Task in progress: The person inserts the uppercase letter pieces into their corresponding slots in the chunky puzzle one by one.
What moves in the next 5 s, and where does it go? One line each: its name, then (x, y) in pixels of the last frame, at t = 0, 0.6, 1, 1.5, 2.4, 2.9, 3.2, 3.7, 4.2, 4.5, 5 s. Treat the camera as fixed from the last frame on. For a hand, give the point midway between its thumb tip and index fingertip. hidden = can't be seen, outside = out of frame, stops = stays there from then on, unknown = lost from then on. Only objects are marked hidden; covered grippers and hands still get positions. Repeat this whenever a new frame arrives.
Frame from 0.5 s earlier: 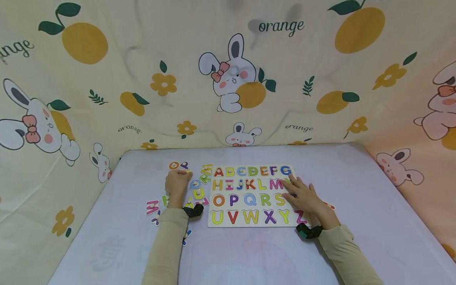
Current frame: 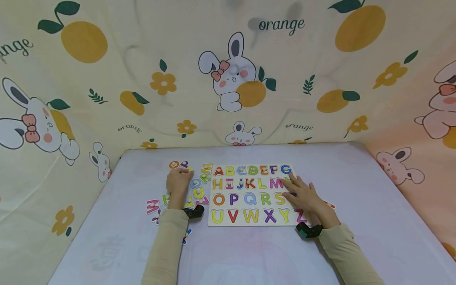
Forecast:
yellow-green letter L piece: (190, 170) (211, 176) (225, 177) (244, 180) (262, 183) stops
left hand: (194, 172) (214, 172) (228, 175) (249, 179) (263, 181) (264, 183) (264, 181) (264, 181) (260, 181) (250, 180) (220, 180)

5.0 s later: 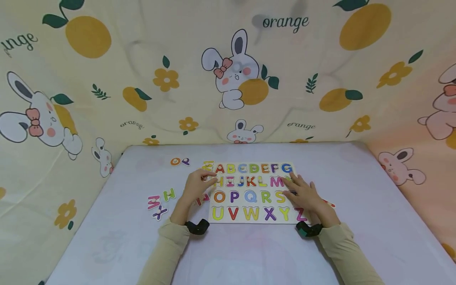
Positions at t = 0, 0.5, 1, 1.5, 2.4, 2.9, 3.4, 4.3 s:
pink letter M piece: (154, 202) (154, 202) (154, 202) (154, 201) (165, 193) (177, 185) (195, 182) (237, 183)
left hand: (221, 178) (183, 184) (161, 197) (158, 202) (168, 192) (181, 182) (198, 181) (239, 182)

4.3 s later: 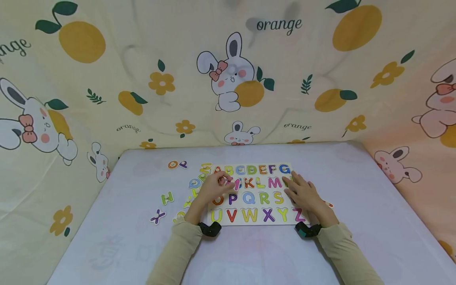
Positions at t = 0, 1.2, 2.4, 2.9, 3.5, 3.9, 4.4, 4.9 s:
pink letter M piece: (234, 184) (273, 183) stops
left hand: (237, 183) (273, 183) (278, 181) (277, 182) (266, 194) (253, 204) (231, 196) (187, 188)
right hand: (289, 183) (289, 183) (288, 183) (288, 182) (305, 181) (310, 185) (296, 187) (294, 185)

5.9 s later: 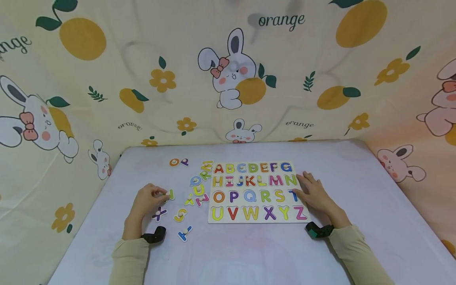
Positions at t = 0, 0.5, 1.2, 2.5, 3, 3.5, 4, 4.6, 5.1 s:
green letter N piece: (170, 195) (181, 186) (204, 176) (255, 179) (273, 179) (285, 181) (288, 180) stops
left hand: (172, 196) (184, 185) (208, 178) (258, 177) (274, 181) (286, 183) (287, 186) (288, 186) (291, 182)

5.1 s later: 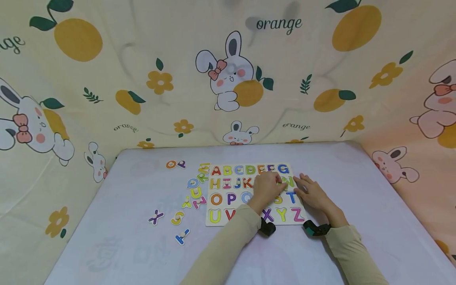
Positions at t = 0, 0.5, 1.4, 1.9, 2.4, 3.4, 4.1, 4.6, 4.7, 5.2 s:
left hand: (288, 184) (289, 183) (291, 180) (285, 181) (267, 181) (208, 166) (174, 166) (172, 165) (173, 164) (175, 162)

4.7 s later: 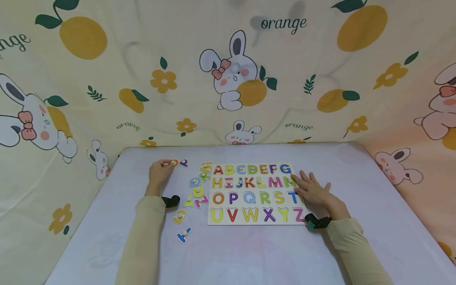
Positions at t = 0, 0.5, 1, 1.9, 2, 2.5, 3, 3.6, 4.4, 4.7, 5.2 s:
orange letter O piece: (174, 162) (174, 162) (174, 163) (182, 163) (184, 165) (200, 175) (207, 183) (218, 196) stops
left hand: (176, 163) (178, 161) (178, 162) (186, 164) (188, 165) (203, 175) (211, 183) (221, 194) (223, 198) (222, 197) (220, 192)

